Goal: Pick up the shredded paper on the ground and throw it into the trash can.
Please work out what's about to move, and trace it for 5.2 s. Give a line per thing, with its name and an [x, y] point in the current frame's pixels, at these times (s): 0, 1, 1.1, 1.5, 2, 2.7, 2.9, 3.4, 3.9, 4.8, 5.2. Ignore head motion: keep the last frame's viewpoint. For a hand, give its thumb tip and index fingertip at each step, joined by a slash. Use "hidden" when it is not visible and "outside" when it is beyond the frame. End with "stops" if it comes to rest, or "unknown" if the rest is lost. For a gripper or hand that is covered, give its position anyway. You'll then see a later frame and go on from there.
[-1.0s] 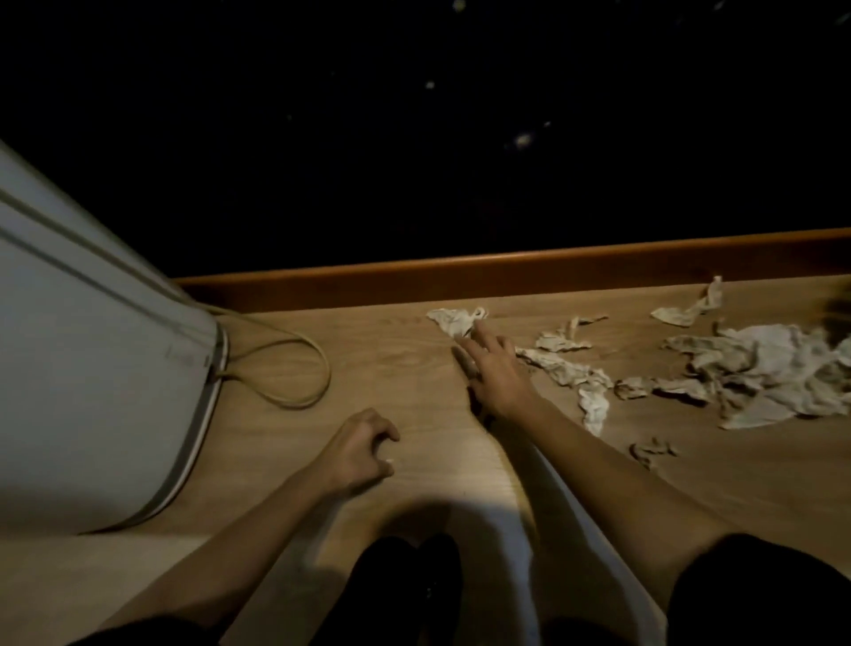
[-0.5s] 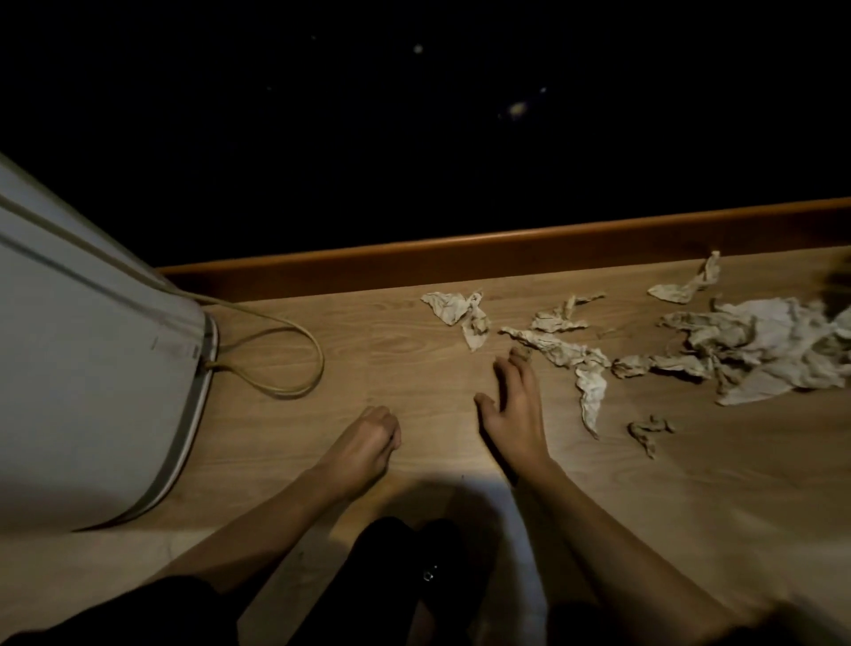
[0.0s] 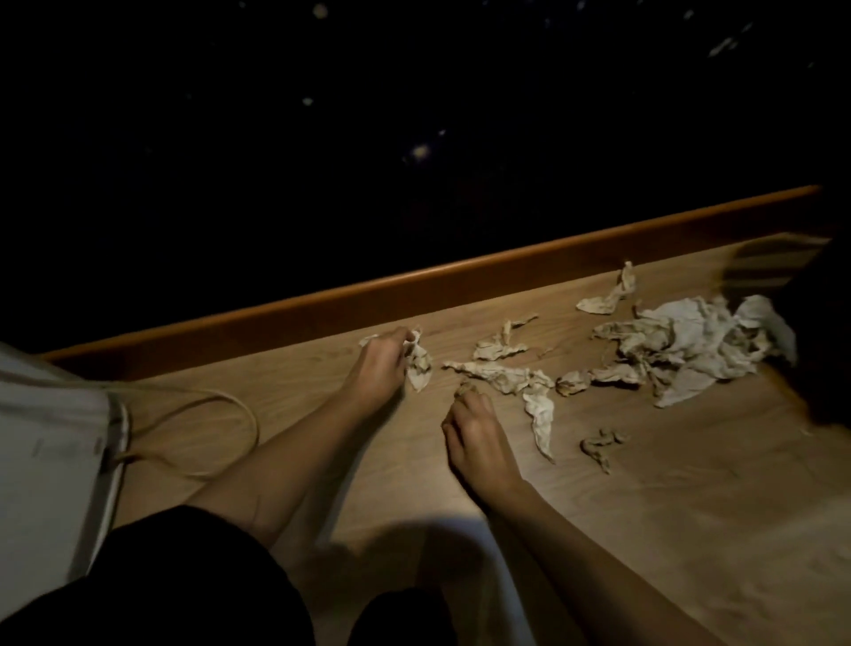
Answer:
small crumpled white paper scrap: [415, 357] [455, 349] [481, 341] [587, 395] [522, 394] [485, 414] [506, 389] [579, 319] outside hidden hidden
long twisted white paper strip: [520, 384] [541, 395] [508, 368] [570, 412] [501, 408] [483, 421] [501, 396] [566, 333] outside hidden hidden
small paper scrap with thin tail: [499, 346] [471, 365] [485, 356] hidden hidden hidden hidden hidden hidden hidden hidden
short twisted paper strip: [597, 378] [597, 378] [597, 378] [609, 362] [591, 408] [597, 369] [594, 346] [598, 370] outside hidden hidden
curled brown paper scrap: [600, 446] [600, 446] [600, 446] [600, 446] [600, 446] [596, 388] hidden hidden hidden hidden hidden
left hand: [402, 353]/[414, 340] [447, 363]/[456, 364] [471, 351]/[480, 348] [552, 403]/[563, 411] [507, 380]/[515, 382] [468, 425]/[479, 411] [488, 387]/[498, 379] [559, 314]/[569, 309] outside [667, 365]/[695, 291] [653, 338]/[664, 343]
right hand: [448, 420]/[446, 415] [492, 390]/[482, 389] [528, 378]/[520, 374] [611, 399]/[600, 381] [619, 422]/[610, 401] [615, 388]/[608, 386] [612, 368]/[605, 338] [605, 389]/[595, 375] outside [715, 369]/[743, 284] [724, 369]/[721, 336]

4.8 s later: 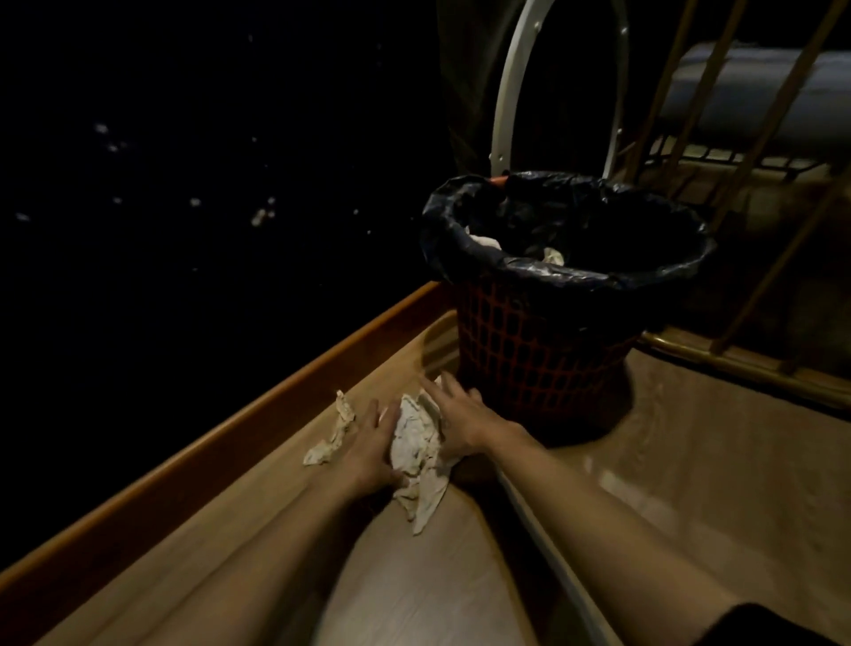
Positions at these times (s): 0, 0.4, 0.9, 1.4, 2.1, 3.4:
large crumpled white paper bunch: [419, 448] [420, 456] [360, 460] [268, 490] [202, 544] [589, 257]
bent white paper scrap: [332, 433] [332, 433] [346, 418] [249, 451] [205, 491] hidden
pointed torn white paper piece: hidden [432, 492] [482, 489] [378, 487] [257, 585] hidden
left hand: [408, 479]/[395, 396] [381, 461]/[392, 460] [345, 455]/[354, 446] [237, 499]/[252, 475] [166, 552]/[190, 538] [543, 209]/[543, 194]
right hand: [442, 461]/[421, 375] [453, 452]/[437, 423] [512, 484]/[507, 464] [406, 484]/[399, 472] [285, 600]/[259, 580] [620, 240]/[649, 217]

